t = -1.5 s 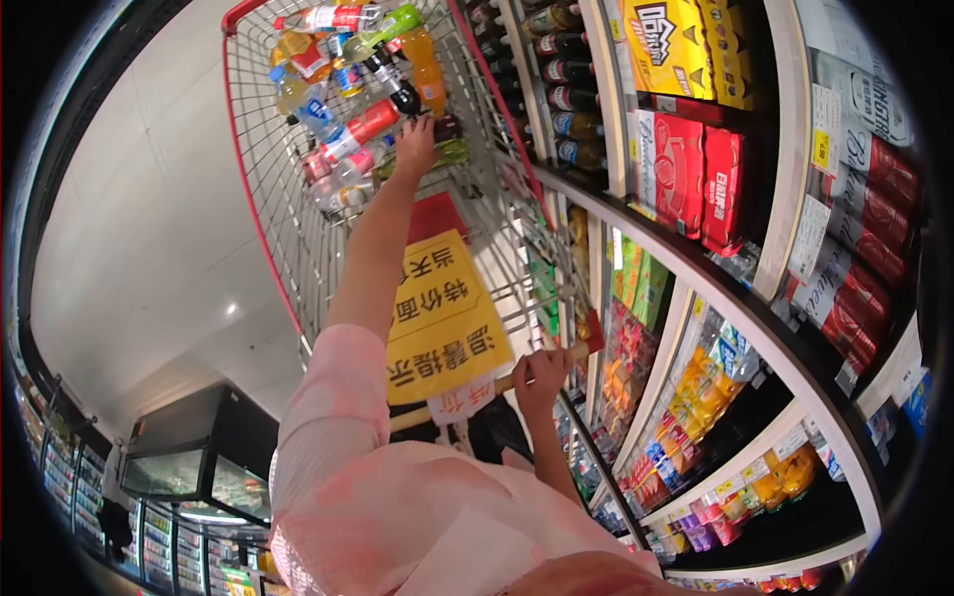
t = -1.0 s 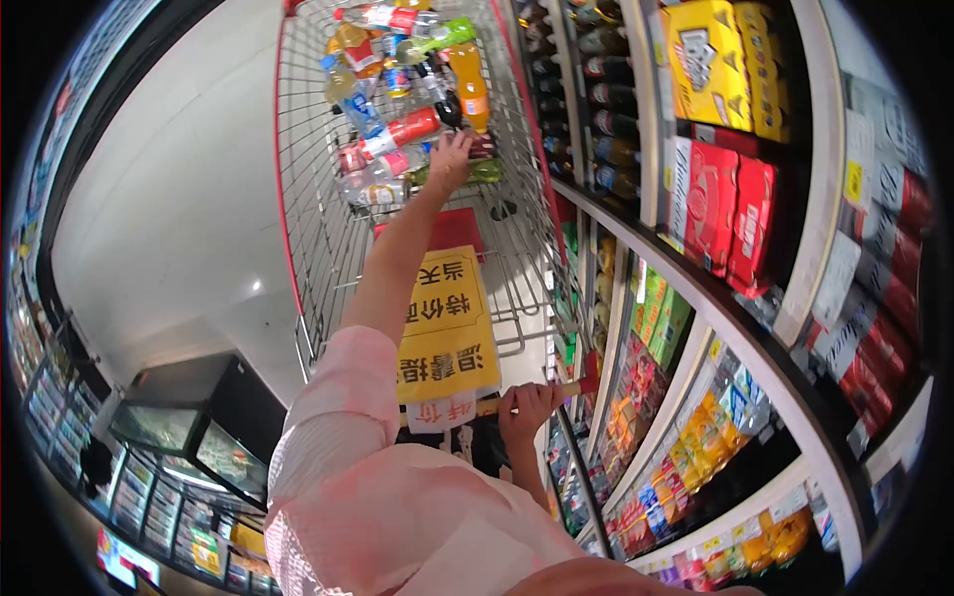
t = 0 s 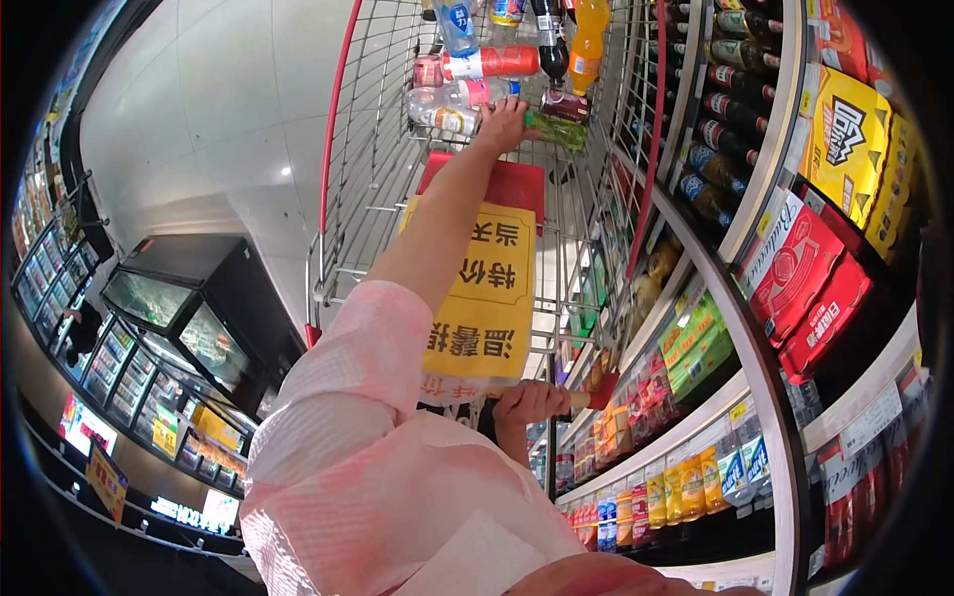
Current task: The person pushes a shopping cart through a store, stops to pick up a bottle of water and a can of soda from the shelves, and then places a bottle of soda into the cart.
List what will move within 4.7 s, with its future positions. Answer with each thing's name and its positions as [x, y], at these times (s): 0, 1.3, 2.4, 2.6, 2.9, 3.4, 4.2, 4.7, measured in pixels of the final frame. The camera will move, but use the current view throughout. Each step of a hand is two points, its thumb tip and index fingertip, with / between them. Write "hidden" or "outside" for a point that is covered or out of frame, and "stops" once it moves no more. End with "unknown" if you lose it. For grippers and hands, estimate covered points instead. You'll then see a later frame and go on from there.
shopping cart with red trim: [489, 171] [498, 160] [459, 271] [451, 273] [441, 267] [434, 254] [428, 258] [424, 269]
left hand: [541, 135]/[524, 105] [354, 310]/[328, 279] [353, 376]/[339, 349] [350, 376]/[340, 350] [348, 373]/[336, 346] [346, 375]/[333, 349] stops
right hand: [524, 384]/[522, 387] [500, 414]/[520, 392] [501, 410]/[505, 399] [495, 406]/[501, 396] [495, 404]/[502, 395] stops

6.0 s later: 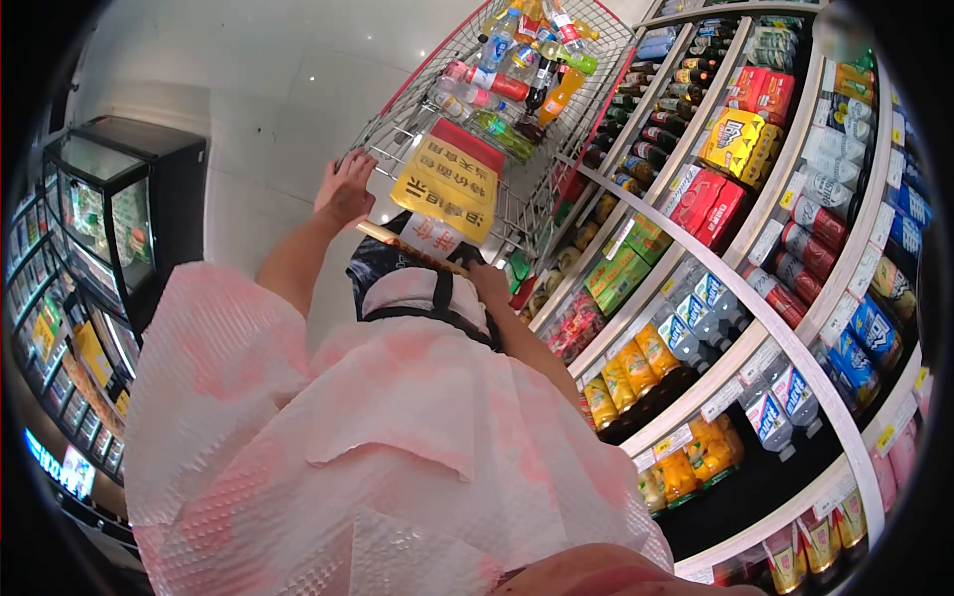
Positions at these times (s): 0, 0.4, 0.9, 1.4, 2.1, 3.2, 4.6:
shopping cart with red trim: [484, 127] [488, 120] [504, 115] [504, 114] [509, 110] [565, 147] [565, 147]
clear water bottle with blue and white label: hidden hidden hidden [523, 69] [512, 71] [575, 322] [767, 458]
light blue drink bottle: [498, 45] [498, 45] [500, 36] [550, 98] [545, 110] stops
left hand: [367, 193]/[374, 162] [396, 164]/[405, 140] [509, 57]/[482, 48] [548, 122]/[530, 116] [499, 70]/[484, 64] [562, 315]/[550, 290] [750, 470]/[783, 471]
right hand: [469, 276]/[474, 271] [470, 275]/[473, 272] [471, 283]/[471, 271] [465, 279]/[470, 270] [467, 277]/[469, 268] [556, 330]/[609, 303] [746, 478]/[756, 477]

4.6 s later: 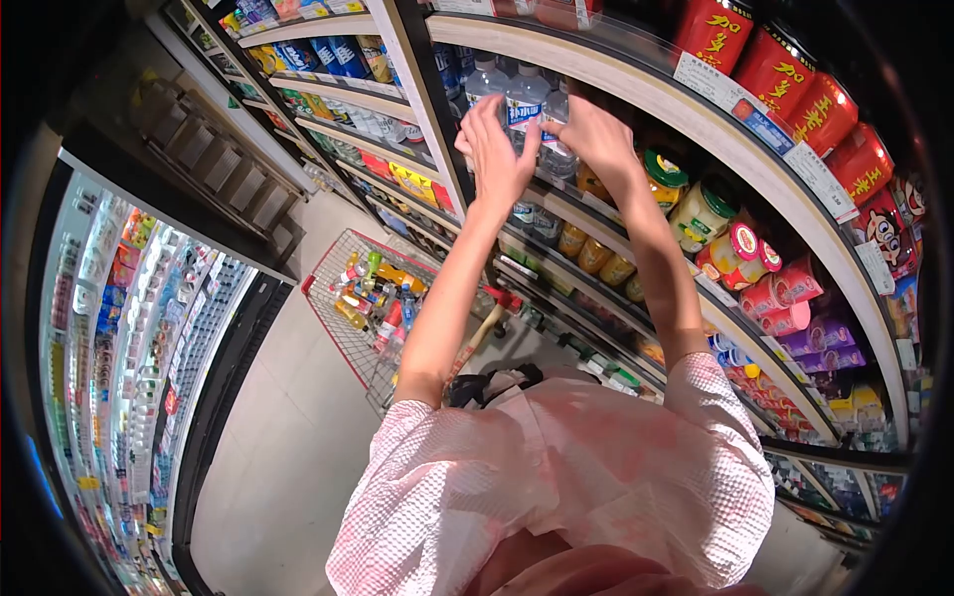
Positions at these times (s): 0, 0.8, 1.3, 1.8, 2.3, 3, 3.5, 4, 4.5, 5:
shopping cart with red trim: [400, 316] [400, 316] [400, 316] [400, 321] [403, 337] [415, 338] [414, 328] [410, 326] [408, 332] [401, 330]
left hand: [537, 129]/[501, 97] [536, 94]/[523, 80] [464, 187]/[430, 161] [407, 375]/[400, 376] [395, 387]/[380, 386] unknown
right hand: [547, 127]/[563, 103] [553, 125]/[569, 78] [561, 130]/[566, 108] [486, 363]/[473, 340] [494, 368]/[489, 354] [497, 383]/[498, 372] [500, 379]/[501, 372] [500, 376]/[499, 369] [500, 374]/[498, 365] [497, 373]/[495, 360]

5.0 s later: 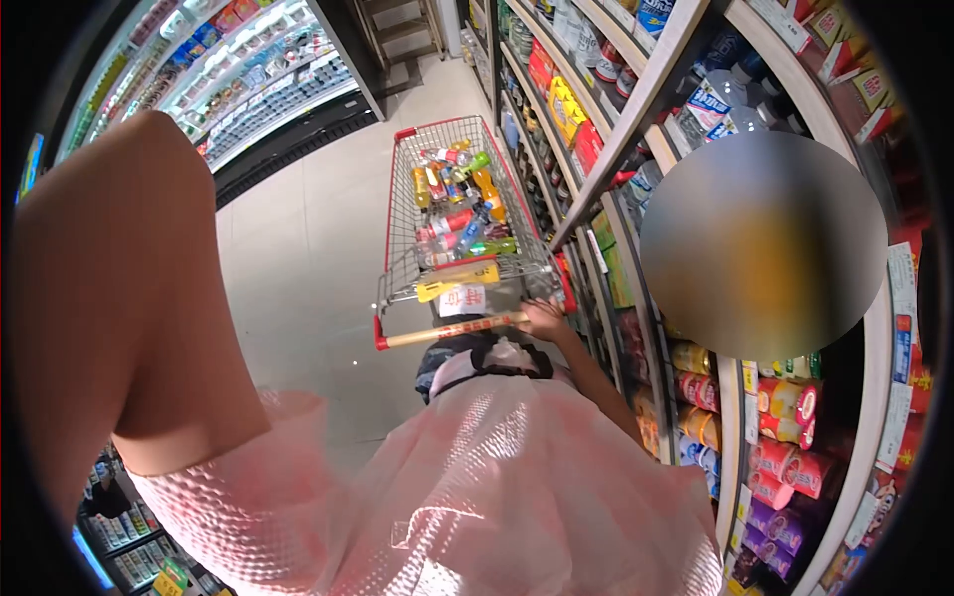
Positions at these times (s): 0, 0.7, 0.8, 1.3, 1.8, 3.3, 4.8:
right hand: [515, 327]/[522, 314] [516, 326]/[523, 315] [515, 327]/[521, 314] [515, 325]/[521, 310] [516, 328]/[522, 320] [518, 324]/[523, 313] [518, 344]/[525, 336]

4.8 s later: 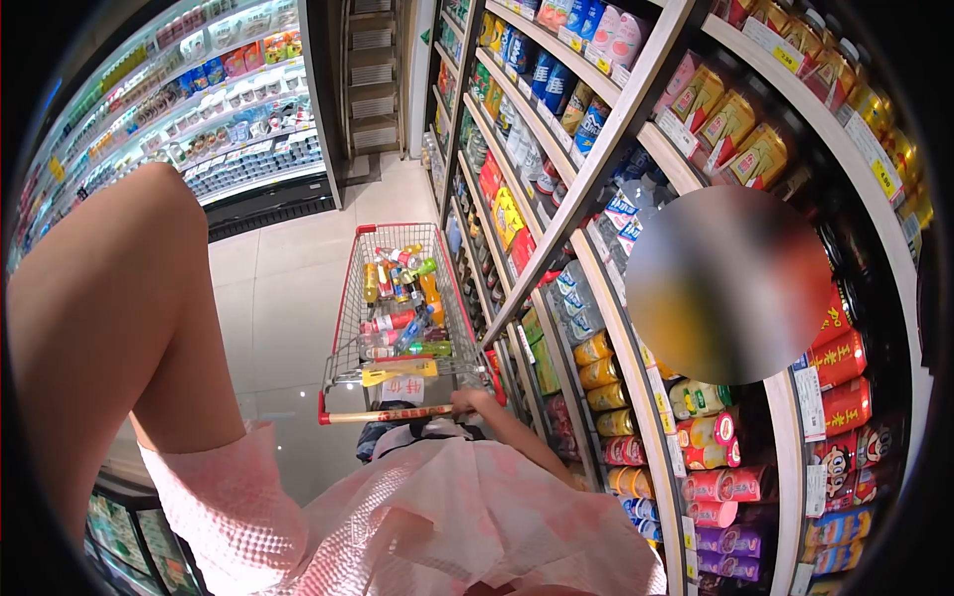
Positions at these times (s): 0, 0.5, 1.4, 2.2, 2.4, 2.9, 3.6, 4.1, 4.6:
shopping cart with red trim: [402, 316] [402, 319] [401, 323] [402, 324] [404, 321] [404, 319] [401, 318] [402, 297] [400, 259]
right hand: [455, 421]/[461, 414] [457, 423]/[459, 423] [451, 420]/[457, 419] [450, 421]/[457, 419] [453, 420]/[456, 418] [455, 420]/[458, 416] [457, 407]/[457, 407] [453, 386]/[455, 384] [441, 346]/[442, 343]

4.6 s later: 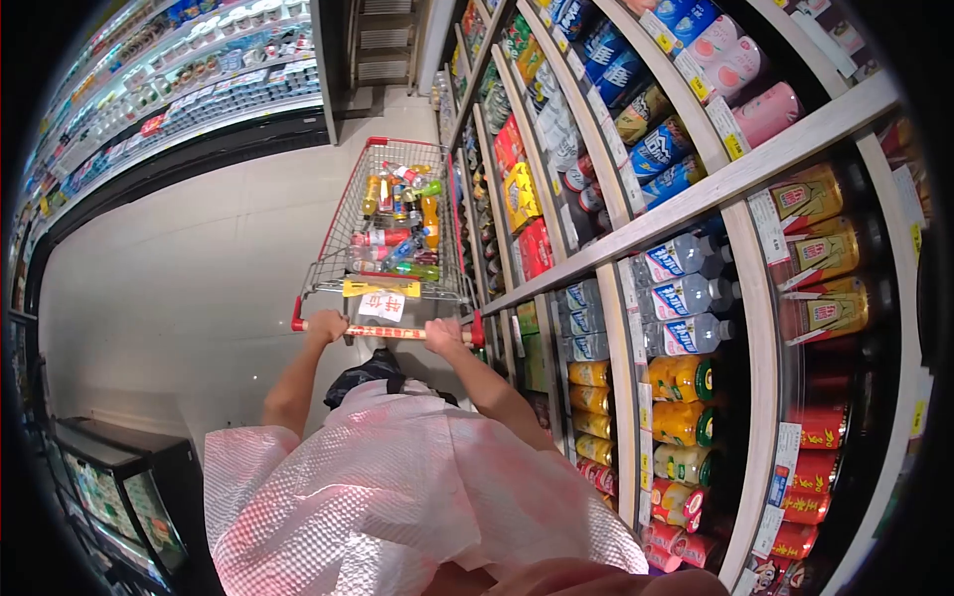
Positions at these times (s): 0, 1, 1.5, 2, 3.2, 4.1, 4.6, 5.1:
shopping cart with red trim: [395, 238] [368, 161] [374, 148] [371, 120] [369, 124] [372, 90] [397, 18] [397, 18]
tall blue can with yellow top: [398, 201] [398, 201] [398, 201] [398, 201] [380, 135] [397, 70] outside [519, 10]
left hand: [347, 318]/[336, 325] [327, 234]/[322, 240] [337, 225]/[331, 232] [346, 183]/[338, 194] [336, 167]/[330, 173] [336, 146]/[332, 149] [445, 11]/outside [505, 4]/[519, 26]
right hand: [432, 341]/[433, 336] [395, 250]/[396, 248] [394, 156]/[395, 162] [393, 172]/[396, 172] [386, 138]/[382, 137] [395, 70]/[410, 70] outside outside/[554, 6]

